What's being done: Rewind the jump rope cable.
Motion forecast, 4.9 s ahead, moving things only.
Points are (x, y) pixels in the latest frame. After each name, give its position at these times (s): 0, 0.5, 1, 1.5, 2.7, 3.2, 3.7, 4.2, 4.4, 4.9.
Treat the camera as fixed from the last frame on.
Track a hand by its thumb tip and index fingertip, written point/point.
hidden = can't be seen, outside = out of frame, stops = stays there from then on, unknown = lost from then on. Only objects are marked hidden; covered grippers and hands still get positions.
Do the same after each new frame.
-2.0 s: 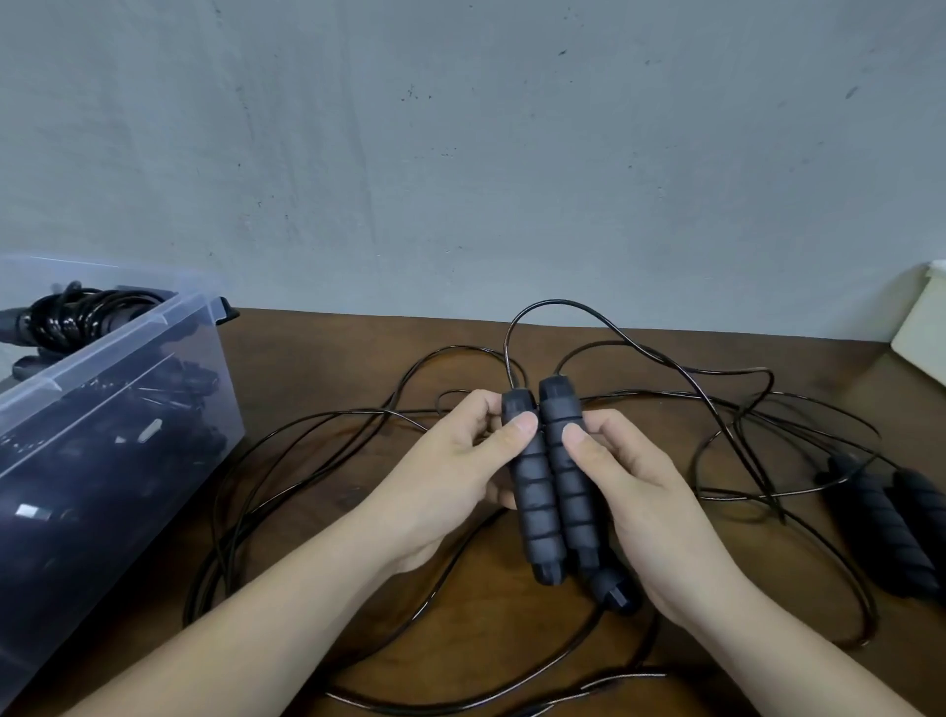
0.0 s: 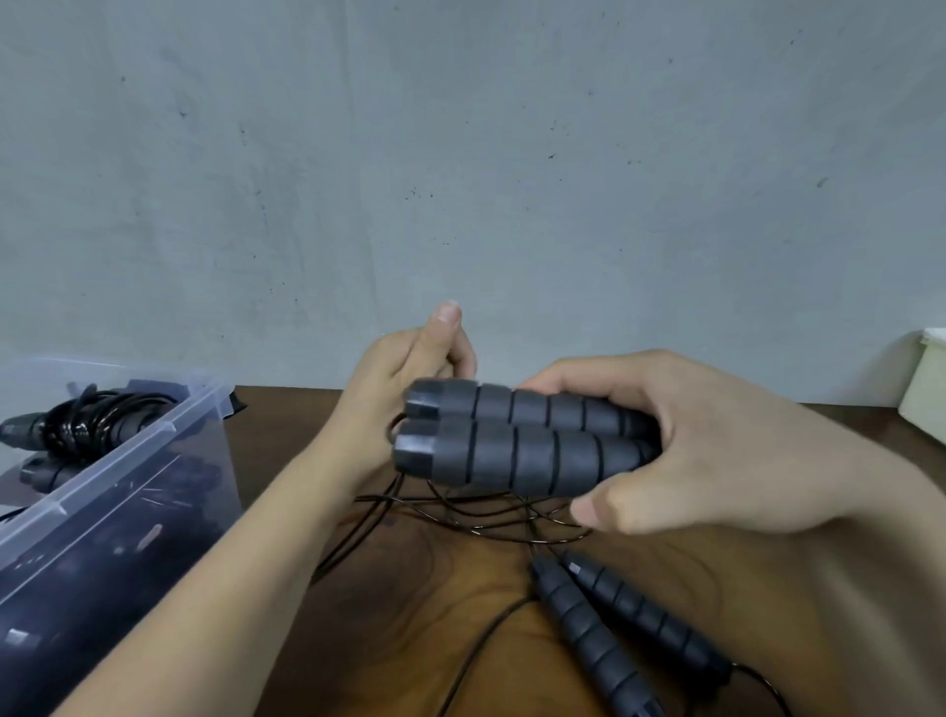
black jump rope with foam handles: (529, 441) (493, 378) (553, 326) (577, 376) (608, 299) (539, 464) (586, 292) (591, 295) (542, 393) (578, 309)
right hand: (566, 508)/(504, 423) (530, 459)/(495, 336) (570, 416)/(555, 280) (594, 440)/(553, 341) (601, 374)/(625, 267) (564, 526)/(500, 432) (631, 392)/(595, 297) (576, 362)/(604, 266) (558, 460)/(546, 374) (675, 388)/(596, 310)

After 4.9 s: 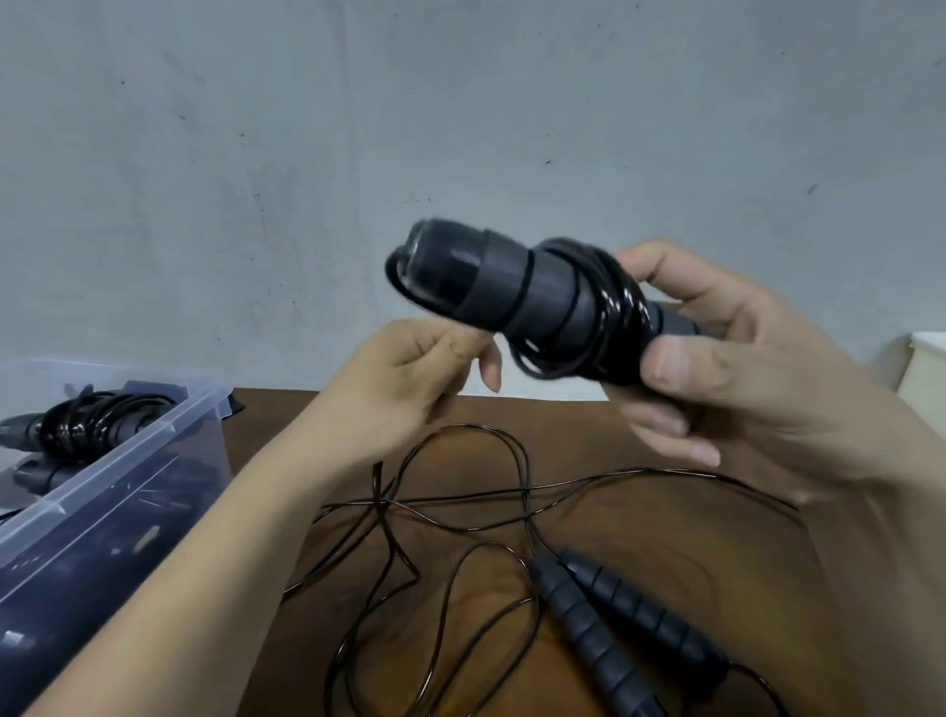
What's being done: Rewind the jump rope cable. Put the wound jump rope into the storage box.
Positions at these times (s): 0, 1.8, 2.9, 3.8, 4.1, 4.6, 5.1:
black jump rope with foam handles: (576, 310) (574, 294) (577, 298) (507, 443) (519, 386) (511, 293) (436, 287)
left hand: (486, 328)/(480, 399) (583, 422)/(546, 437) (494, 374)/(501, 413) (466, 397)/(446, 371) (462, 328)/(445, 365) (555, 385)/(536, 380) (429, 271)/(459, 297)
right hand: (672, 385)/(594, 311) (638, 302)/(629, 297) (608, 315)/(588, 330) (564, 407)/(555, 424) (619, 362)/(592, 365) (613, 278)/(584, 262) (489, 375)/(537, 278)

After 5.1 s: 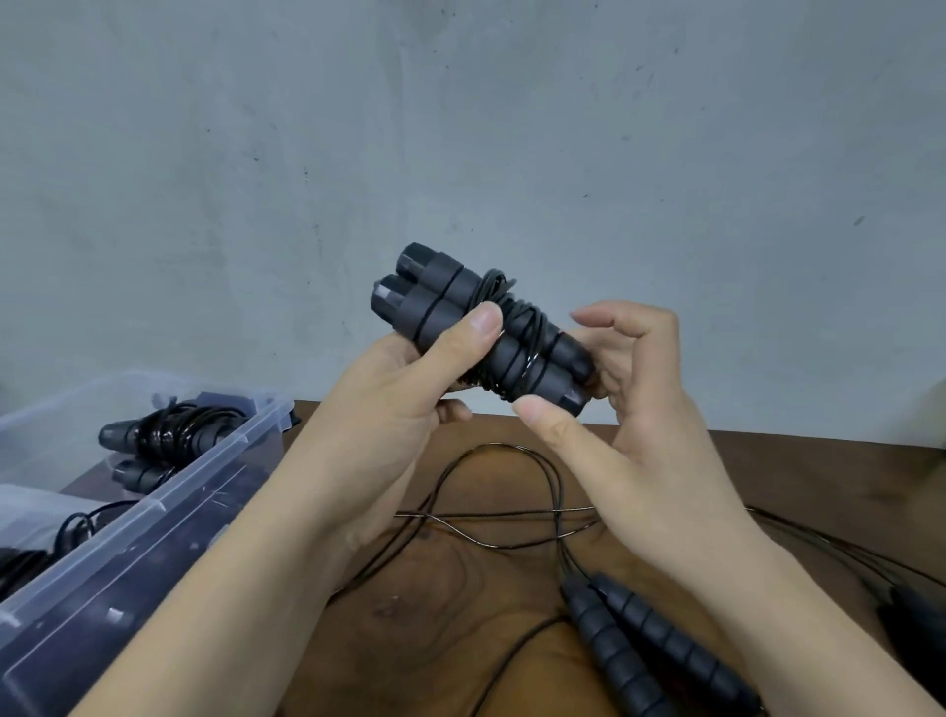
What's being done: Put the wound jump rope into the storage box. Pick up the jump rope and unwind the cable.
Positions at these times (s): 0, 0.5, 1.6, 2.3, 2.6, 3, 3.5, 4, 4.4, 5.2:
black jump rope with foam handles: (485, 331) (206, 325) (102, 485) (105, 487) (186, 440) stops
black jump rope with foam handles: (624, 650) (624, 650) (624, 650) (624, 650) (624, 650) (624, 650) (628, 675) (654, 581) (683, 563) (677, 586)
left hand: (479, 316)/(502, 334) (146, 275)/(195, 313) (57, 507)/(74, 473) (64, 504)/(67, 468) (107, 432)/(111, 412) (345, 424)/(345, 404) (503, 579)/(552, 560) (570, 590)/(569, 563) (500, 521)/(504, 553) (560, 588)/(533, 603)
right hand: (529, 409)/(575, 324) (207, 469)/(274, 288) (98, 524)/(102, 451) (124, 470)/(96, 445) (212, 418)/(187, 411) (415, 445)/(395, 433) (563, 636)/(608, 606) (628, 577)/(633, 568) (676, 519)/(662, 514) (617, 545)/(621, 553)

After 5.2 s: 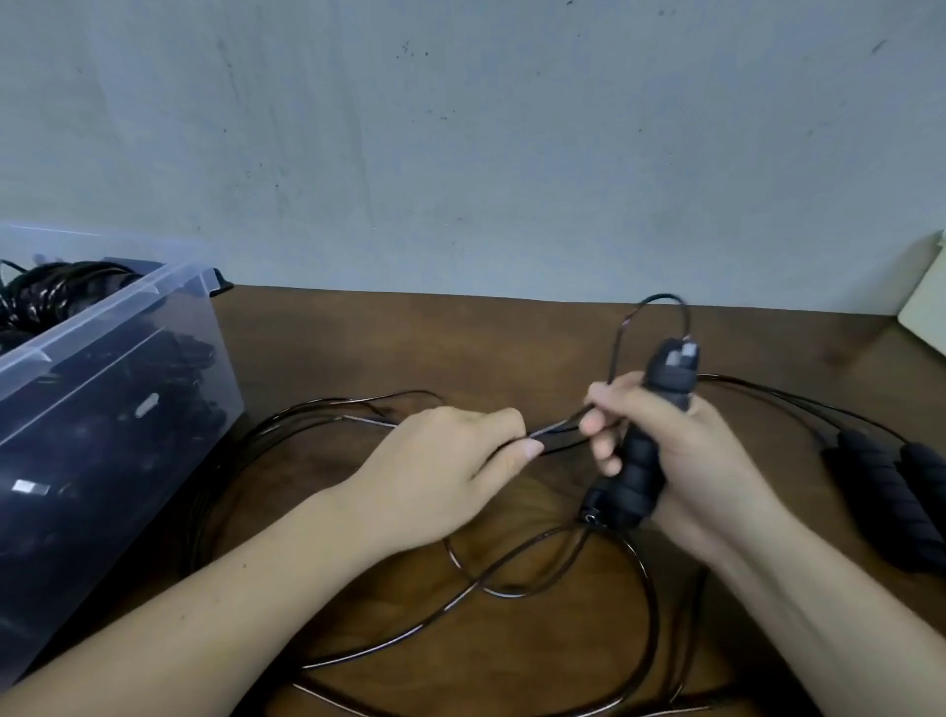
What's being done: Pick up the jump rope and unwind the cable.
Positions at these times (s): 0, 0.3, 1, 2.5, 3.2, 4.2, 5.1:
black jump rope with foam handles: (650, 436) (663, 428) (659, 432) (622, 456) (622, 461) (625, 455) (627, 453)
left hand: (532, 442)/(504, 460) (500, 412)/(474, 435) (518, 423)/(493, 440) (550, 456)/(519, 462) (541, 452)/(520, 457) (543, 454)/(519, 462) (526, 446)/(521, 399)
right hand: (594, 398)/(597, 405) (622, 368)/(597, 381) (601, 387)/(602, 408) (564, 430)/(560, 446) (561, 432)/(561, 443) (570, 425)/(565, 448) (574, 421)/(566, 435)

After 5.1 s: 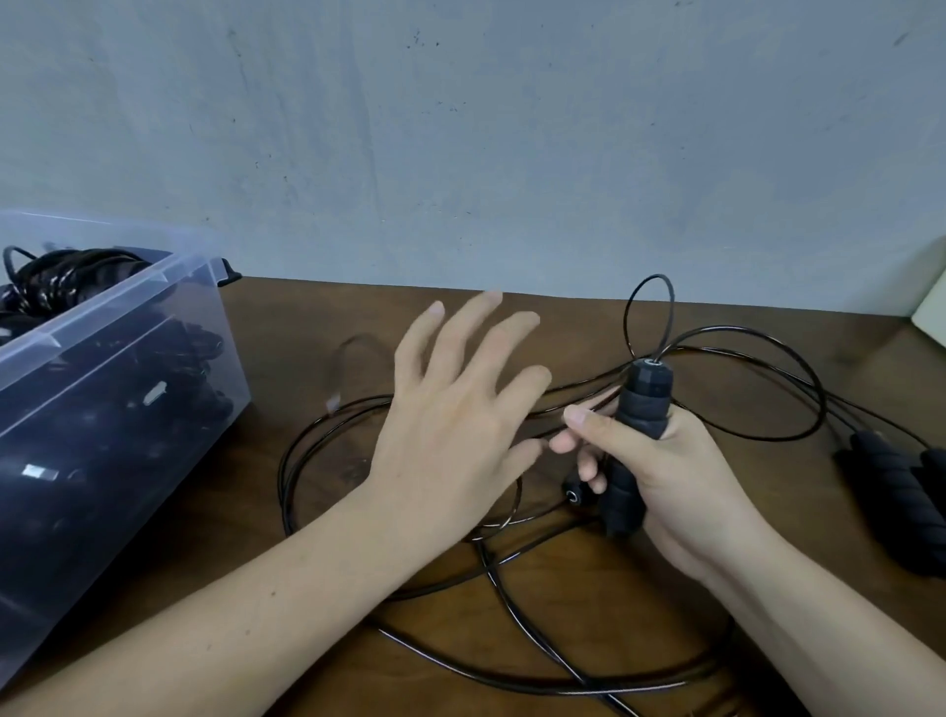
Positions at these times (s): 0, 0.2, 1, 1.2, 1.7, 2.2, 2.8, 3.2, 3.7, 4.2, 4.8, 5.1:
black jump rope with foam handles: (634, 448) (636, 447) (649, 440) (656, 438) (666, 432) (656, 436) (679, 421) (672, 426) (632, 450) (646, 444) (623, 458) (640, 443)
left hand: (532, 440)/(528, 392) (544, 445)/(548, 421) (571, 455)/(541, 418) (573, 447)/(580, 418) (560, 439)/(540, 458) (554, 440)/(533, 466) (507, 462)/(513, 448) (518, 423)/(495, 440) (556, 426)/(537, 451) (559, 434)/(526, 480) (549, 438)/(518, 475) (554, 446)/(513, 478)
right hand: (581, 415)/(572, 429) (582, 412)/(571, 429) (596, 402)/(589, 417) (602, 399)/(599, 422) (614, 387)/(612, 400) (603, 395)/(588, 408) (627, 379)/(620, 387) (624, 379)/(618, 387) (574, 415)/(568, 432) (585, 404)/(601, 443) (569, 415)/(556, 439) (581, 408)/(602, 437)

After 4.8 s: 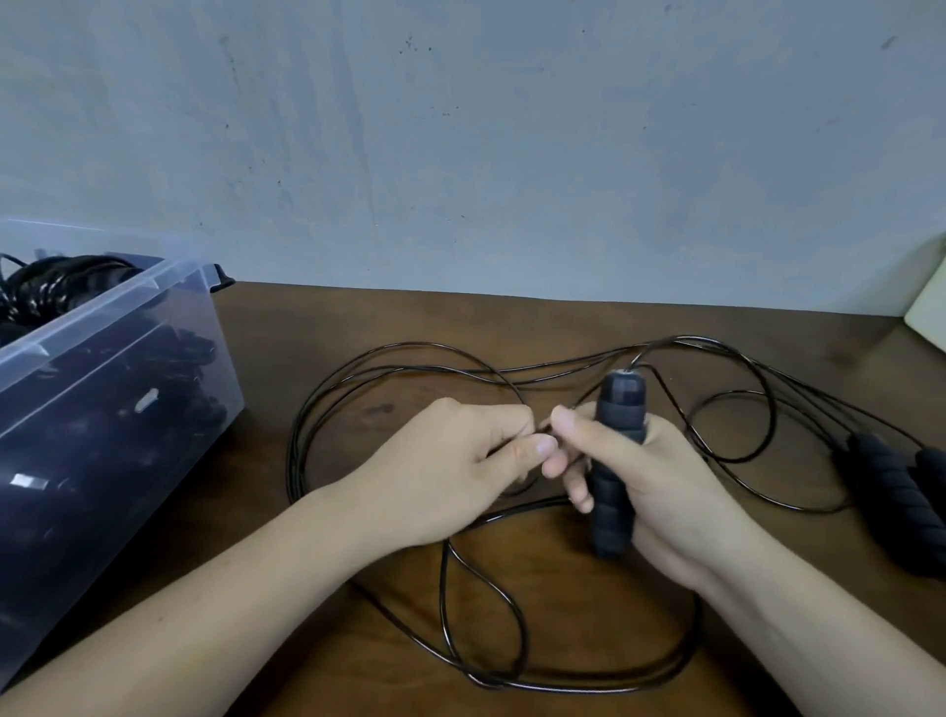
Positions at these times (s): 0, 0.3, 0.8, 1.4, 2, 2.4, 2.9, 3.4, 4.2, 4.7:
black jump rope with foam handles: (616, 461) (634, 446) (639, 446) (689, 421) (641, 443) (696, 415) (622, 456) (657, 435) (673, 428) (661, 430)
left hand: (543, 441)/(513, 479) (548, 449)/(507, 482) (539, 440)/(506, 477) (522, 415)/(474, 450) (539, 433)/(499, 461) (503, 405)/(466, 430) (551, 439)/(502, 461) (524, 418)/(507, 440) (561, 478)/(516, 489) (527, 410)/(541, 436)
right hand: (563, 419)/(550, 443) (574, 412)/(595, 441) (588, 398)/(573, 414) (641, 359)/(639, 377) (584, 402)/(593, 424) (648, 356)/(663, 376) (570, 409)/(561, 430) (603, 386)/(596, 404) (625, 368)/(616, 384) (622, 363)/(597, 376)

